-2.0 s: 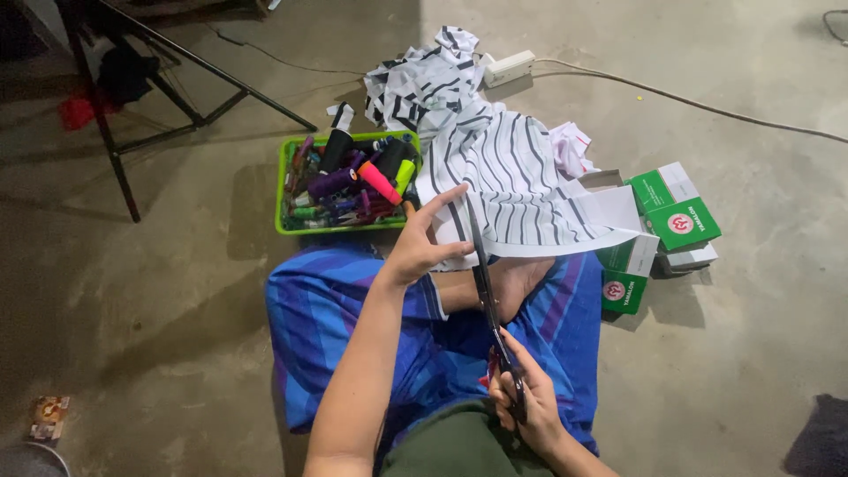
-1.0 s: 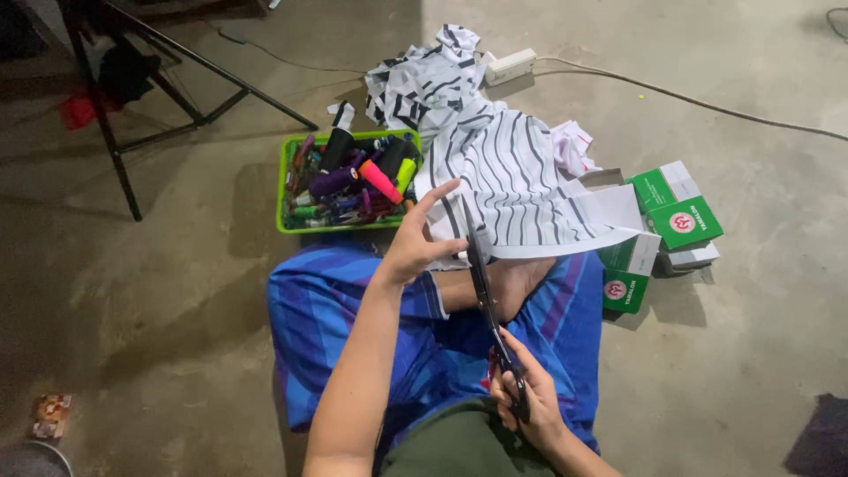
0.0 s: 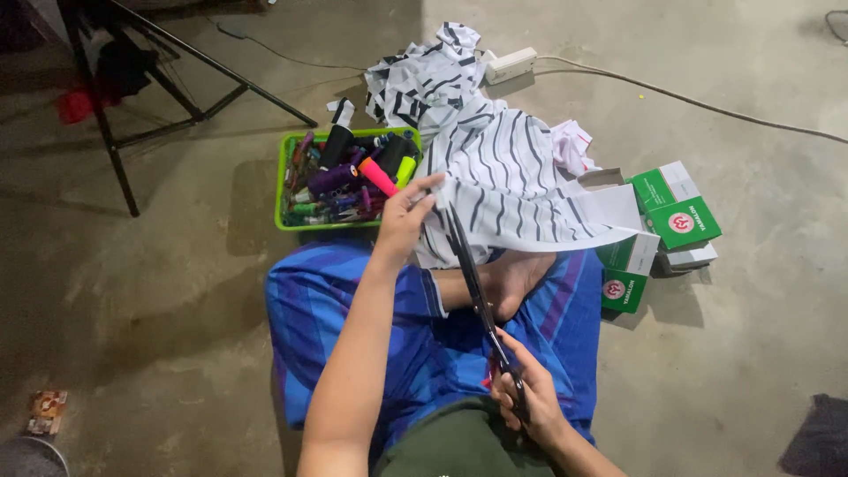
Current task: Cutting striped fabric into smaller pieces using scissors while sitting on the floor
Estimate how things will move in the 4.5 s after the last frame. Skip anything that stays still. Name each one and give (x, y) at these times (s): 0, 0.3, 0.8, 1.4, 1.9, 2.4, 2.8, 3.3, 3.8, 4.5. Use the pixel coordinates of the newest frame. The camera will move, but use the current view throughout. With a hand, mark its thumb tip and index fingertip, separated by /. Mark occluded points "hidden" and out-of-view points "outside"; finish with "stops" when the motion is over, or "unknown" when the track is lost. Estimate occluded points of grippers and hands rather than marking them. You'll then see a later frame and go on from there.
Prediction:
left hand: (434, 198)/(444, 177) (437, 214)/(436, 171) (429, 229)/(429, 178) (462, 241)/(450, 180) (461, 243)/(447, 179) (468, 249)/(452, 184) (456, 215)/(458, 184) (451, 216)/(454, 190) (454, 228)/(449, 181) (470, 242)/(454, 180)
right hand: (503, 374)/(497, 329) (507, 372)/(494, 331) (515, 358)/(487, 329) (502, 372)/(488, 323) stops

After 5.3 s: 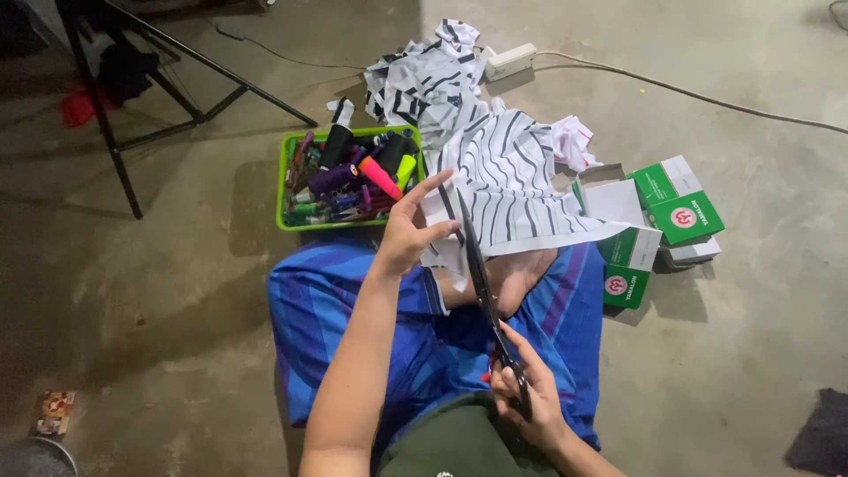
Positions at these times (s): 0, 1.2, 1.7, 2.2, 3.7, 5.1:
left hand: (460, 225)/(452, 174) (458, 218)/(454, 177) (468, 239)/(454, 173) (458, 228)/(455, 182) (465, 249)/(453, 181) (466, 242)/(455, 178)

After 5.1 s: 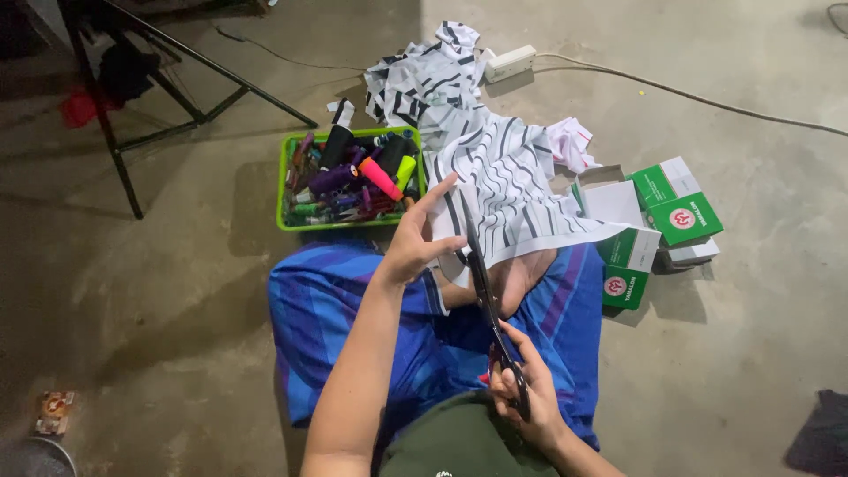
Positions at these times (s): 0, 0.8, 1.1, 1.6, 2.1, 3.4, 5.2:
large black scissors: (490, 309) (484, 307) (482, 305) (481, 304) (480, 306) (484, 307) (519, 333)
white fabric with black stripes: (504, 196) (501, 198) (502, 194) (497, 196) (497, 196) (499, 199) (483, 216)
left hand: (466, 242)/(455, 178) (454, 216)/(456, 186) (452, 239)/(452, 193) (455, 245)/(442, 190) (456, 246)/(445, 190) (462, 246)/(448, 184) (462, 315)/(464, 307)
right hand: (507, 372)/(497, 324) (498, 367)/(493, 323) (495, 359)/(487, 322) (497, 362)/(489, 323) (495, 360)/(490, 324) (493, 372)/(494, 322) (535, 288)/(542, 260)

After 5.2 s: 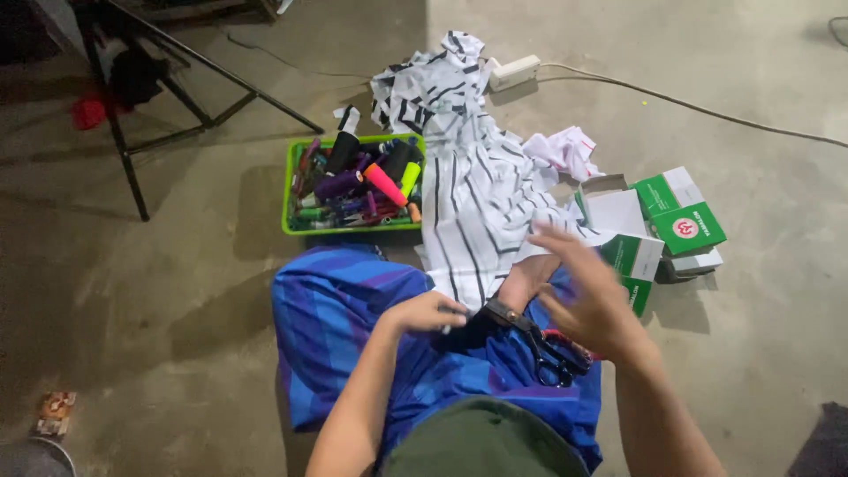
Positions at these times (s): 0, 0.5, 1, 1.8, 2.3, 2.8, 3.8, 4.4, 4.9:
white fabric with black stripes: (488, 223) (489, 219) (483, 217) (485, 223) (467, 213) (469, 214) (471, 234) (467, 233) (458, 236)
left hand: (466, 321)/(468, 313) (462, 295)/(467, 292) (467, 298)/(480, 271) unknown

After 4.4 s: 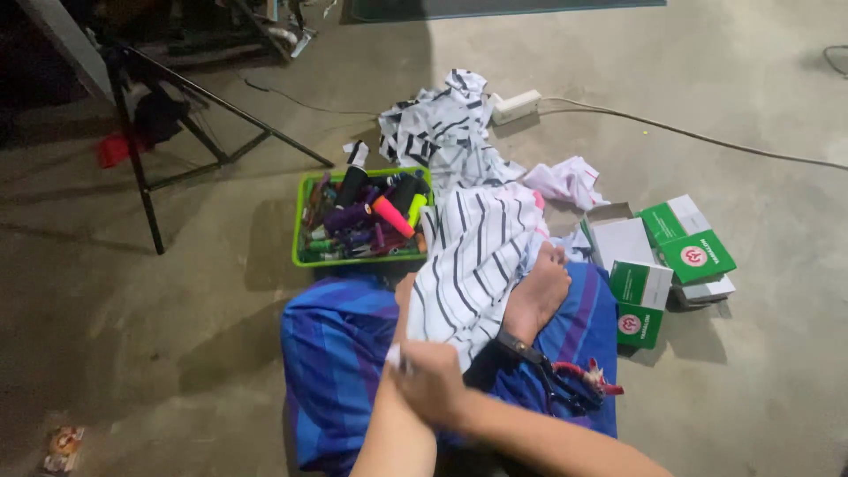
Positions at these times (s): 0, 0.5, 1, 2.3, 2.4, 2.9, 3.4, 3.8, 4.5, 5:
white fabric with black stripes: (470, 265) (462, 266) (492, 276) (479, 253) (488, 266) (494, 262) (496, 267) (495, 269) (493, 290) (538, 108)
left hand: (423, 282)/(418, 280) (411, 286)/(411, 274) (401, 288)/(399, 270) (381, 344)/(390, 334) (395, 313)/(397, 305) (434, 289)/(437, 284) (435, 334)/(432, 318) (426, 319)/(428, 314) (422, 342)/(427, 347) (430, 47)/(417, 66)
right hand: (393, 361)/(411, 368) (470, 298)/(481, 287) (542, 250)/(541, 239) (573, 330)/(565, 320) (567, 361)/(563, 336) (594, 305)/(570, 276) (603, 314)/(592, 305) (570, 291)/(587, 254) (580, 389)/(579, 365) (722, 106)/(726, 97)

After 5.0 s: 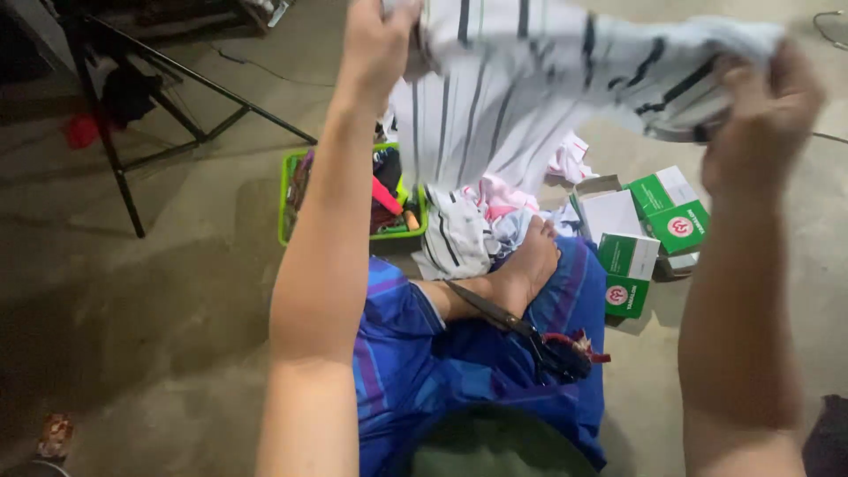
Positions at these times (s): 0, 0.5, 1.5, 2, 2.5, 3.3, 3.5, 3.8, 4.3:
white fabric with black stripes: (530, 80) (517, 196) (521, 225) (524, 237) stops
left hand: (416, 13)/(403, 35) (428, 250)/(429, 249) (437, 278)/(450, 265) (438, 274)/(456, 259) (457, 271)/(461, 241) (455, 304)/(455, 287) (472, 265)/(484, 258) (438, 244)/(449, 237) (375, 222)/(384, 216)
right hand: (718, 74)/(723, 65) (589, 283)/(586, 286) (601, 312)/(608, 273) (656, 310)/(668, 305) (549, 378)/(540, 334) (509, 343)/(504, 311) (499, 313)/(500, 274) (492, 304)/(493, 267) (494, 308)/(492, 281)

